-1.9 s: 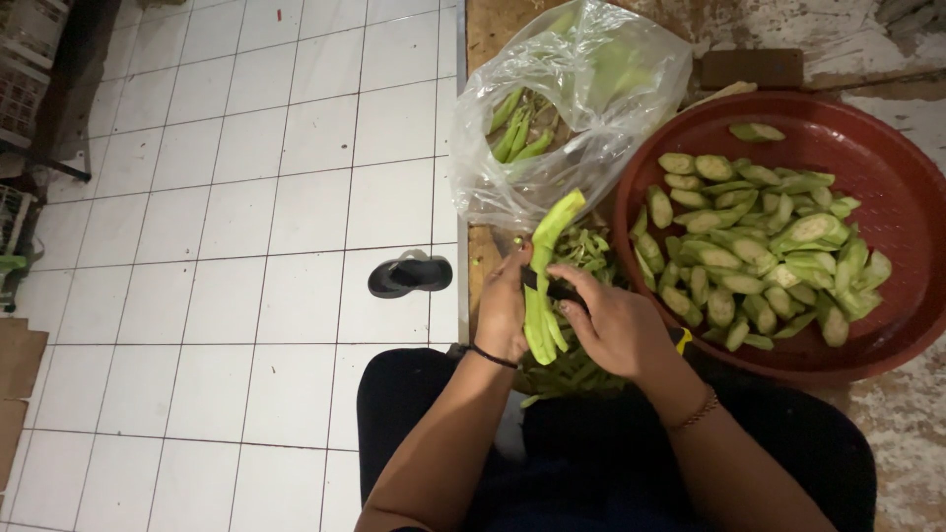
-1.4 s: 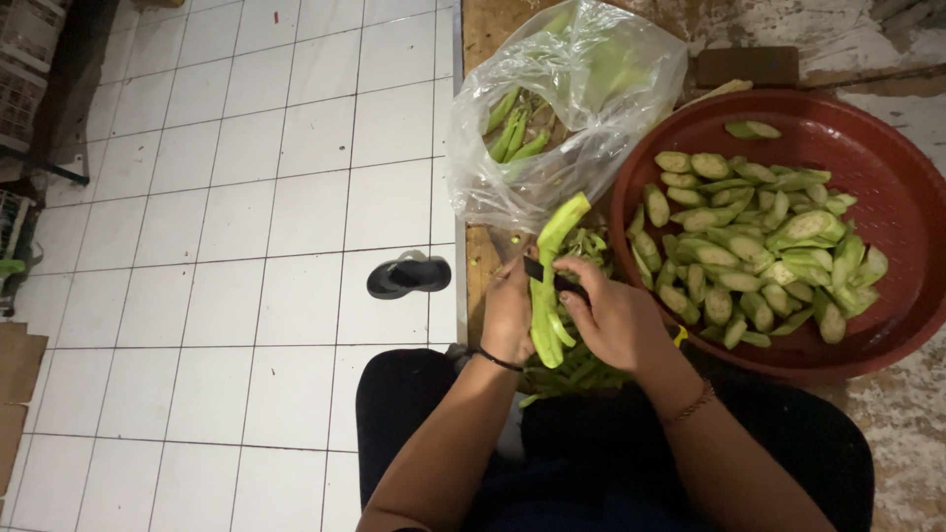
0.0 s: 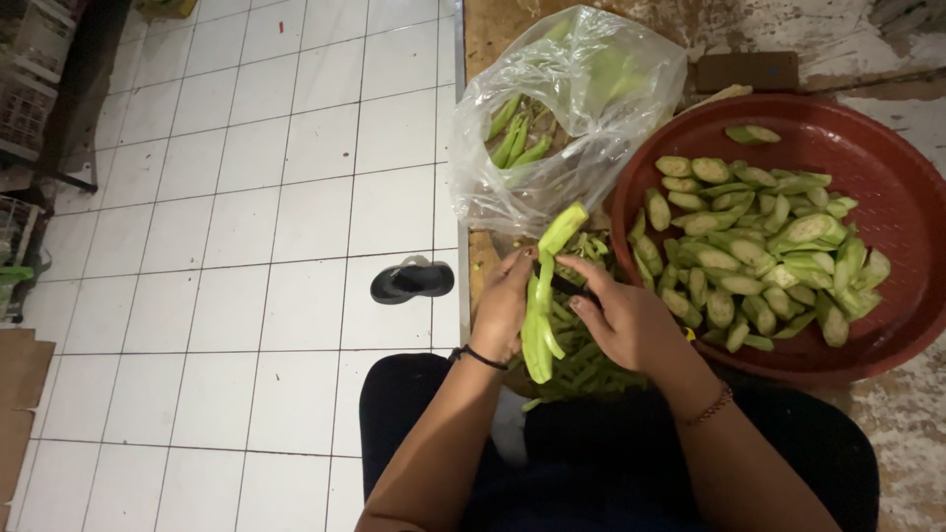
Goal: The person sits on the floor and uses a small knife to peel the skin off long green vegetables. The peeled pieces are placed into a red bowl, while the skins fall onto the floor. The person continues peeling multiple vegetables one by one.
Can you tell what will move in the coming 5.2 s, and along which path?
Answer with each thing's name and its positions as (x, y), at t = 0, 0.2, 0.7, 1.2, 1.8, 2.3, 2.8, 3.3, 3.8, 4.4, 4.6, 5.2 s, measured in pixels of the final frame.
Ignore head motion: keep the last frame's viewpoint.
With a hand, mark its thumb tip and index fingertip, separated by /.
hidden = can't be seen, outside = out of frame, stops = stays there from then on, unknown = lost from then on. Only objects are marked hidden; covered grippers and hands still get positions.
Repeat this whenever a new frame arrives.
long green peeled gourd: (541, 293) (543, 296) (549, 306) (548, 311) (545, 310) (546, 315) (553, 323) (533, 292) (529, 281) (485, 270) (483, 274) (508, 254)
small knife with black and yellow handle: (582, 293) (583, 293) (583, 287) (582, 287) (582, 284) (580, 283) (587, 271) (574, 283) (568, 286) (586, 282) (577, 296) (601, 281)
left hand: (529, 254)/(546, 251) (528, 257)/(545, 252) (537, 261)/(557, 254) (537, 262)/(556, 262) (532, 263)/(552, 259) (530, 268)/(551, 268) (542, 275)/(563, 277) (520, 279)/(518, 281) (528, 285)/(524, 276) (444, 260)/(450, 237) (441, 244)/(449, 218) (506, 255)/(495, 231)
right hand: (574, 305)/(562, 257) (572, 302)/(562, 259) (572, 297)/(567, 268) (568, 297)/(562, 266) (566, 295)/(559, 263) (567, 289)/(562, 257) (574, 276)/(576, 234) (559, 288)/(565, 267) (549, 292)/(552, 249) (566, 287)/(555, 272) (557, 311)/(538, 287) (573, 278)/(573, 258)

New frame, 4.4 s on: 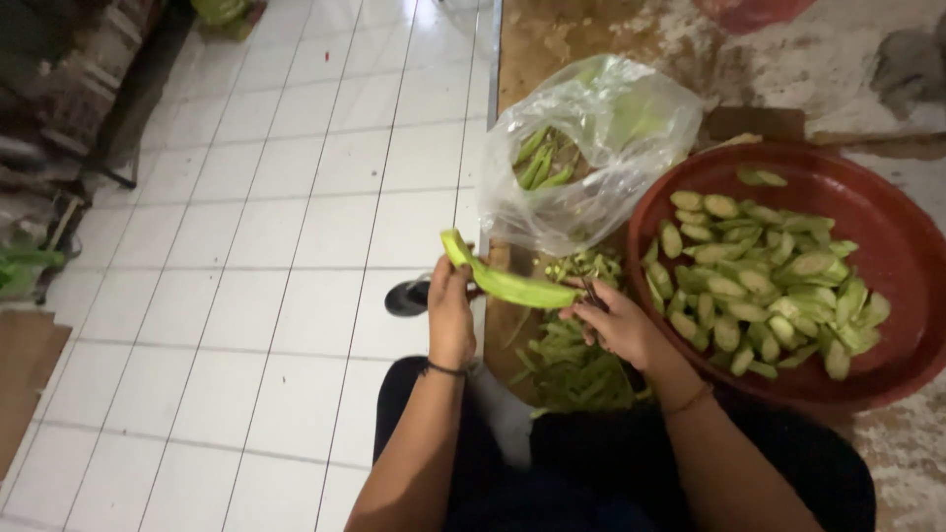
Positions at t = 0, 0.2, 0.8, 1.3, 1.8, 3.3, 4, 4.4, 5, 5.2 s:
long green peeled gourd: (503, 284) (501, 286) (525, 269) (539, 272) (546, 299) (539, 241) (557, 252) (559, 264) (557, 267) (566, 277)
small knife with black and yellow handle: (597, 303) (589, 315) (612, 304) (639, 299) (656, 302) (572, 340) (575, 337) (578, 329) (584, 319) (589, 312)
left hand: (465, 270)/(472, 249) (464, 254)/(473, 231) (524, 269)/(515, 246) (537, 290)/(529, 245) (517, 308)/(543, 286) (531, 249)/(542, 246) (540, 257)/(558, 250) (539, 258)/(560, 258) (540, 260)/(560, 259) (548, 275)/(569, 268)
right hand: (578, 306)/(568, 292) (568, 328)/(551, 304) (586, 298)/(587, 280) (612, 284)/(612, 263) (629, 293)/(630, 274) (560, 350)/(554, 315) (562, 344)/(564, 315) (565, 338)/(566, 307) (576, 330)/(576, 294) (580, 320)/(581, 285)

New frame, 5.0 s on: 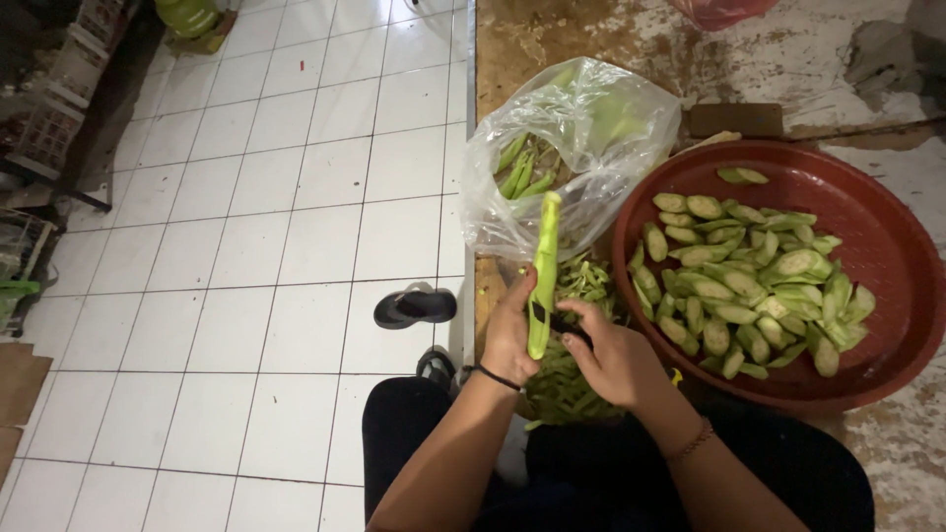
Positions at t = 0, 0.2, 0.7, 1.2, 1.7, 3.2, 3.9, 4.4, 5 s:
long green peeled gourd: (544, 275) (554, 284) (555, 290) (563, 306) (564, 317) (547, 302) (519, 288) (577, 399) (583, 315)
small knife with black and yellow handle: (573, 328) (579, 320) (585, 317) (596, 312) (603, 303) (609, 305) (593, 329) (649, 357) hidden
left hand: (527, 269)/(547, 266) (535, 284)/(556, 275) (537, 290)/(559, 292) (550, 302)/(566, 308) (551, 314)/(566, 307) (533, 299)/(550, 293) (526, 301)/(520, 278) (563, 364)/(583, 354) (578, 300)/(584, 285)
right hand: (566, 340)/(565, 303) (570, 329)/(569, 293) (575, 324)/(573, 287) (583, 315)/(585, 286) (588, 309)/(591, 279) (583, 298)/(588, 311) (566, 339)/(559, 308) (625, 369)/(619, 353) (689, 324)/(672, 309)

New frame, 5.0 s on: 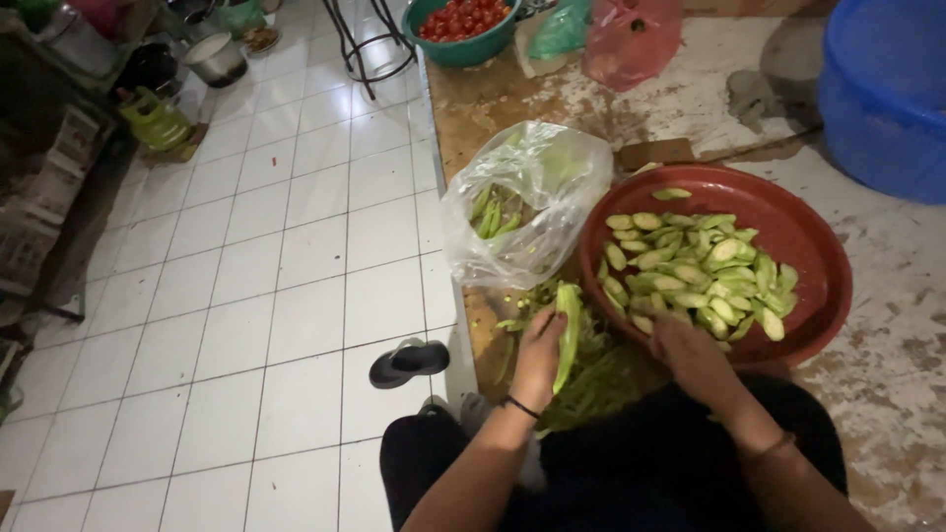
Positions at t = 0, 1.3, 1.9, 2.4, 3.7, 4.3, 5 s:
long green peeled gourd: (568, 332) (613, 284) (615, 288) (606, 287) (607, 299) (612, 304) (603, 266)
small knife with black and yellow handle: hidden (630, 293) (628, 294) (624, 293) (641, 280) (650, 286) (624, 290)
left hand: (560, 319)/(563, 306) (600, 274)/(601, 260) (604, 282)/(605, 270) (595, 265)/(603, 252) (613, 270)/(620, 278) (619, 277)/(625, 278) (591, 244)/(600, 244)
right hand: (658, 320)/(642, 313) (633, 299)/(632, 264) (632, 294)/(632, 266) (628, 301)/(630, 261) (640, 288)/(647, 250) (651, 289)/(655, 261) (629, 295)/(629, 257)

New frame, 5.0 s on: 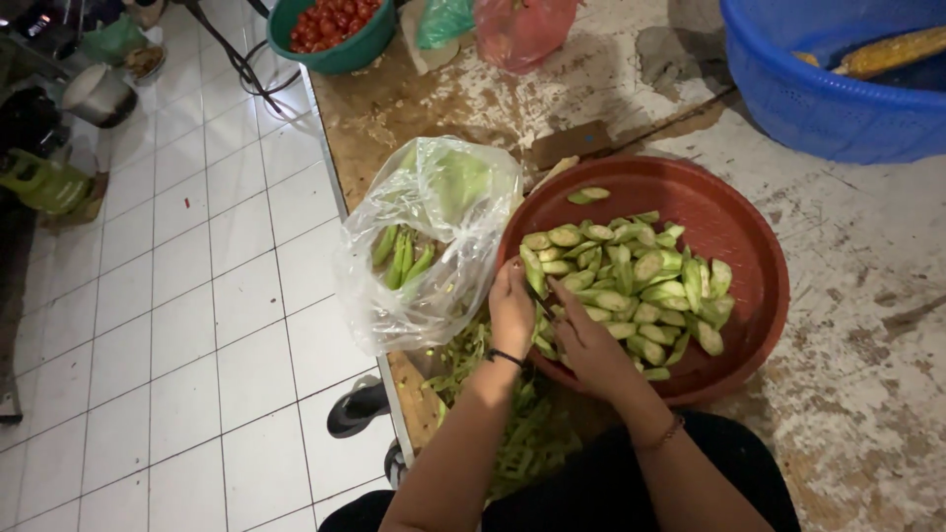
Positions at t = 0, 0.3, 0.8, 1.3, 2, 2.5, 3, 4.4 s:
long green peeled gourd: (534, 284) (537, 286) (548, 290) (547, 300) (551, 308) (556, 320) (542, 300) (548, 287)
small knife with black and yellow handle: (553, 318) (551, 313) (555, 307) (556, 307) (568, 299) (563, 305) stops
left hand: (515, 264)/(527, 259) (519, 265)/(528, 258) (527, 271)/(540, 264) (529, 276)/(537, 261) (543, 276)/(559, 275) (552, 278)/(571, 282) (519, 255)/(534, 250) (531, 272)/(540, 256)
right hand: (559, 324)/(553, 278) (561, 324)/(556, 280) (565, 315)/(557, 269) (563, 315)/(561, 269) (573, 313)/(570, 264) (601, 294)/(605, 253) (563, 319)/(557, 271) (567, 314)/(564, 267)

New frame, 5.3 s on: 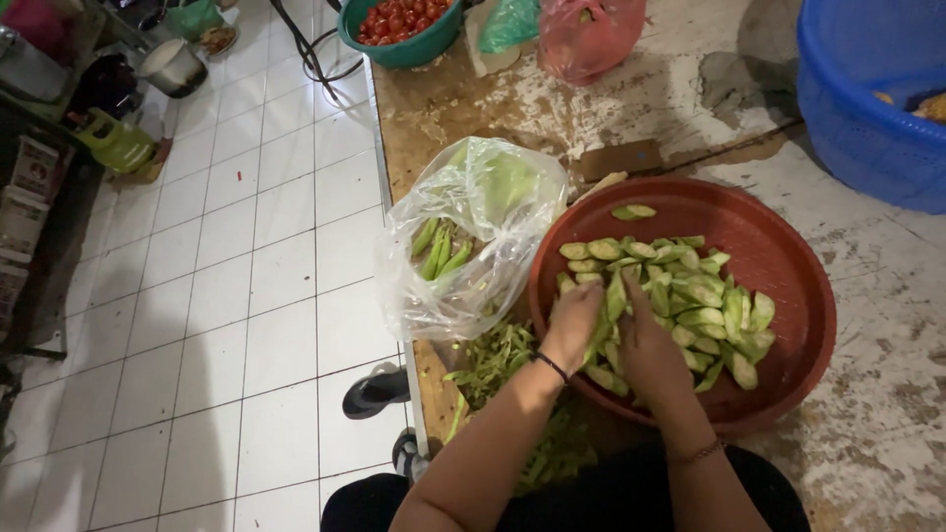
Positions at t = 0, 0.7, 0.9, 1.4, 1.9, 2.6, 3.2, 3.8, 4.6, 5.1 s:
long green peeled gourd: (608, 313) (593, 319) (580, 306) (579, 300) (592, 310) (584, 313) (580, 316) (590, 312) (584, 295) (582, 289)
small knife with black and yellow handle: (627, 310) (652, 325) (631, 312) (596, 320) (610, 314) (606, 314) (609, 310) (649, 309) (596, 324) (596, 321)
left hand: (598, 283)/(609, 284) (589, 280)/(605, 282) (567, 265)/(578, 262) (565, 262)/(579, 257) (576, 284)/(592, 274) (577, 286)/(587, 277) (578, 287)/(594, 287) (575, 270)/(595, 277) (569, 263)/(587, 260) (568, 264)/(582, 257)
right hand: (621, 321)/(624, 272) (649, 308)/(670, 270) (624, 316)/(635, 273) (600, 326)/(603, 282) (611, 320)/(611, 284) (606, 323)/(609, 275) (607, 324)/(611, 275) (649, 308)/(680, 270) (603, 326)/(603, 280) (599, 331)/(601, 283)

